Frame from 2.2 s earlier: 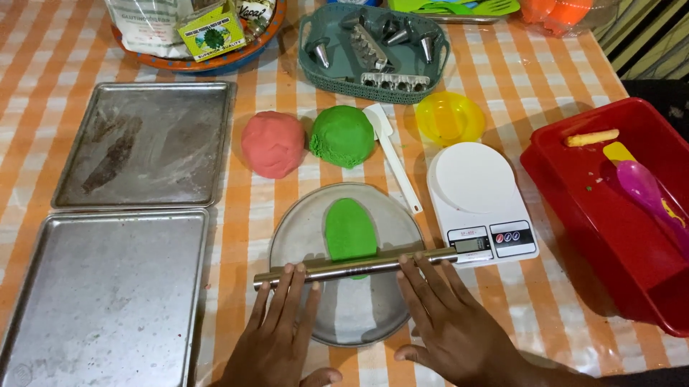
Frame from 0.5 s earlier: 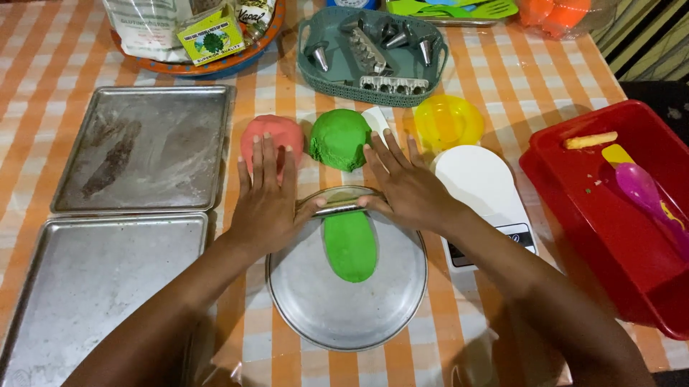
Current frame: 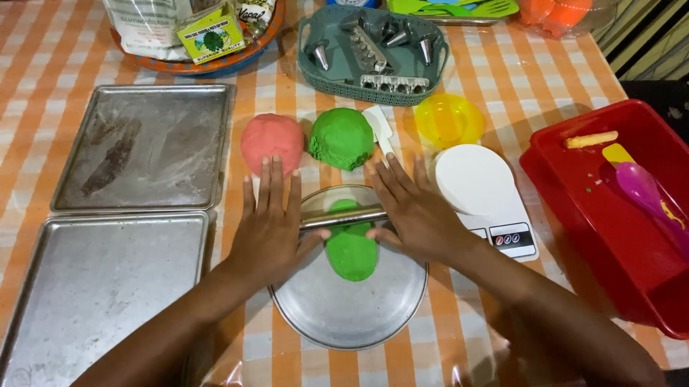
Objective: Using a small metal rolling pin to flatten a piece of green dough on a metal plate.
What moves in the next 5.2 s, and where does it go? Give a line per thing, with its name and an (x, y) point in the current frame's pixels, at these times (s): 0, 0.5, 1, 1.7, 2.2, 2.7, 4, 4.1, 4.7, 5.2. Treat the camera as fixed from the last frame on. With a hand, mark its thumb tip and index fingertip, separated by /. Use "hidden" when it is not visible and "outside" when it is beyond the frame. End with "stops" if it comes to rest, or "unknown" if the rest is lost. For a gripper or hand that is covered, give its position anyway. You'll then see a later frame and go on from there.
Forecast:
small metal rolling pin: (346, 217) (349, 238) (353, 253) (356, 260) (356, 267) (351, 237) (343, 214) (345, 217) (351, 244) (355, 260)
left hand: (332, 232)/(298, 176) (337, 289)/(311, 219) (338, 336)/(318, 257) (338, 333)/(313, 255) (342, 349)/(313, 268) (334, 275)/(305, 212) (327, 209)/(294, 152) (330, 221)/(297, 163) (340, 289)/(310, 221) (340, 331)/(314, 255)
right hand: (361, 233)/(368, 175) (374, 285)/(380, 213) (387, 327)/(390, 247) (386, 315)/(397, 238) (395, 332)/(399, 251) (374, 260)/(383, 193) (362, 203)/(362, 150) (362, 217)/(364, 160) (373, 287)/(382, 212) (383, 327)/(390, 246)

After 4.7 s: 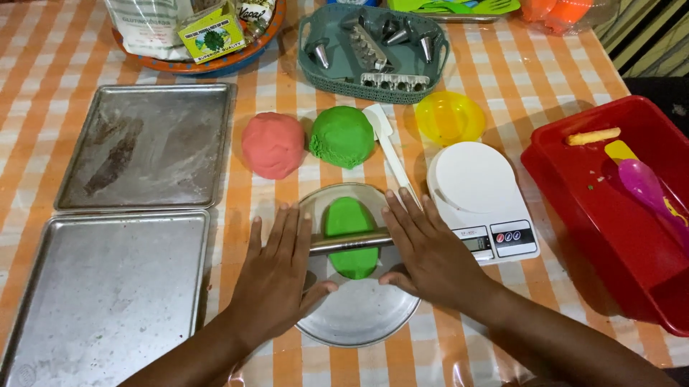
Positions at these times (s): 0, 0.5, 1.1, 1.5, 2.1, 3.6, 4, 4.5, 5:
small metal rolling pin: (351, 241) (355, 257) (355, 270) (352, 247) (348, 222) (348, 233) (354, 250) (355, 269) (355, 259)
left hand: (340, 286)/(310, 218) (341, 328)/(314, 252) (349, 369)/(319, 283) (341, 305)/(313, 237) (330, 237)/(303, 183) (335, 270)/(306, 208) (342, 316)/(313, 244) (345, 370)/(318, 287) (349, 345)/(317, 265)
right hand: (373, 284)/(382, 209) (383, 324)/(390, 243) (393, 347)/(393, 269) (374, 298)/(385, 221) (364, 231)/(364, 168) (364, 266)/(374, 197) (376, 310)/(384, 230) (388, 349)/(393, 272) (381, 328)/(389, 250)

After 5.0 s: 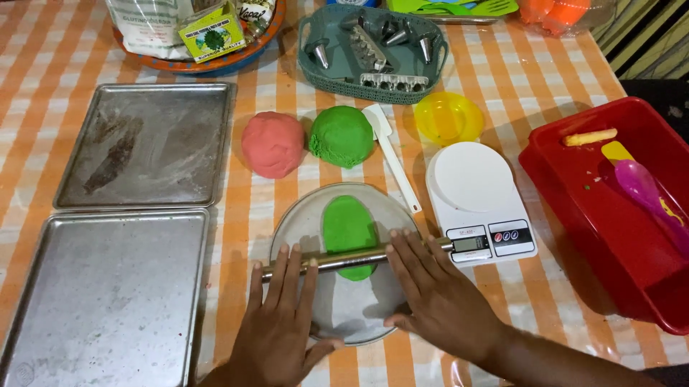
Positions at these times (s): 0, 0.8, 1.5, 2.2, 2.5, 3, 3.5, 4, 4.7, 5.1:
small metal rolling pin: (354, 258) (344, 214) (340, 191) (345, 221) (350, 235) (353, 257) (353, 264) (353, 266) (345, 222) (341, 203)
left hand: (348, 343)/(317, 264) (332, 223)/(300, 176) (319, 166)/(285, 125) (336, 249)/(303, 193) (342, 290)/(310, 223) (343, 346)/(314, 266) (341, 341)/(305, 260) (342, 349)/(308, 270) (327, 236)/(294, 182) (320, 188)/(284, 143)
right hand: (380, 326)/(388, 249) (357, 215)/(361, 161) (350, 156)/(359, 114) (358, 245)/(369, 180) (369, 285)/(378, 212) (380, 340)/(387, 255) (385, 334)/(396, 252) (390, 340)/(397, 257) (363, 228)/(371, 166) (353, 181)/(364, 130)

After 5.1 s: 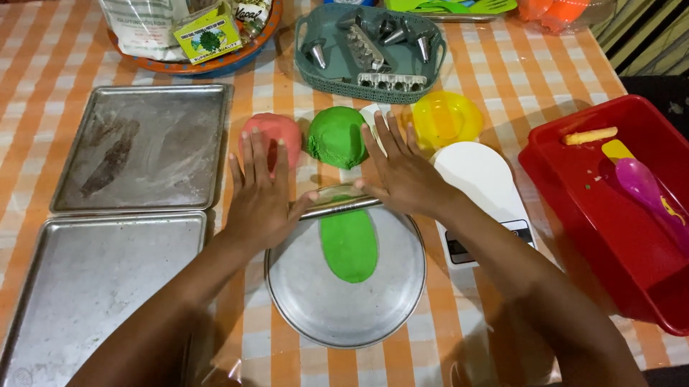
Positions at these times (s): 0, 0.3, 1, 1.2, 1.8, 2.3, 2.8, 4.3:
small metal rolling pin: (340, 205) (339, 203) (349, 241) (351, 251) (355, 274) (352, 249) (345, 219) (351, 250)
left hand: (318, 191)/(282, 145) (318, 187)/(283, 139) (340, 288)/(304, 221) (342, 312)/(309, 240) (347, 379)/(314, 291) (342, 307)/(312, 241) (331, 229)/(295, 181) (345, 315)/(309, 242)
right hand: (352, 183)/(362, 131) (353, 179)/(359, 132) (368, 282)/(380, 205) (375, 308)/(385, 227) (390, 362)/(397, 279) (375, 303)/(386, 226) (357, 223)/(365, 165) (374, 309)/(382, 230)

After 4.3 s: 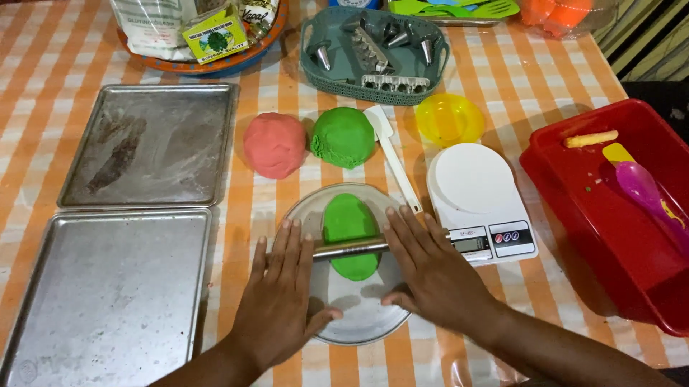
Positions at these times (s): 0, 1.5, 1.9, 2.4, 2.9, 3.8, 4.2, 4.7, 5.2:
small metal rolling pin: (353, 247) (347, 218) (343, 200) (343, 199) (349, 230) (354, 256) (356, 271) (352, 247) (345, 215)
left hand: (346, 311)/(312, 239) (338, 230)/(302, 183) (327, 185)/(294, 140) (328, 189)/(298, 142) (346, 273)/(305, 210) (345, 327)/(308, 249) (348, 373)/(312, 282) (341, 295)/(309, 232) (330, 208)/(289, 164)
right hand: (375, 306)/(384, 228) (357, 226)/(367, 170) (348, 181)/(352, 129) (349, 186)/(353, 133) (365, 275)/(376, 196) (383, 326)/(394, 241) (389, 355)/(397, 273) (375, 300)/(387, 222) (356, 206)/(364, 153)

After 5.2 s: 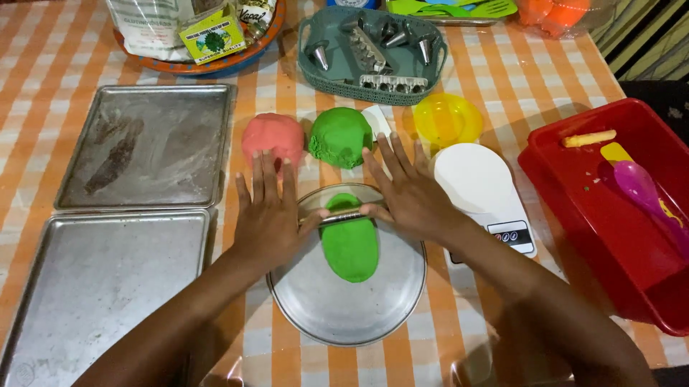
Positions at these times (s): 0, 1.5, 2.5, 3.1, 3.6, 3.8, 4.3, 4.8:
small metal rolling pin: (344, 216) (353, 250) (356, 273) (356, 263) (350, 232) (347, 223) (347, 218) (341, 197)
left hand: (330, 209)/(288, 165) (345, 312)/(316, 240) (347, 360)/(318, 277) (349, 331)/(317, 256) (337, 251)/(305, 196) (338, 228)/(300, 179) (343, 242)/(308, 188) (332, 192)/(299, 138)
right hand: (356, 207)/(364, 153) (377, 315)/(389, 233) (392, 349)/(397, 272) (381, 324)/(393, 245) (368, 246)/(375, 185) (360, 220)/(372, 171) (361, 241)/(372, 183) (351, 185)/(361, 134)

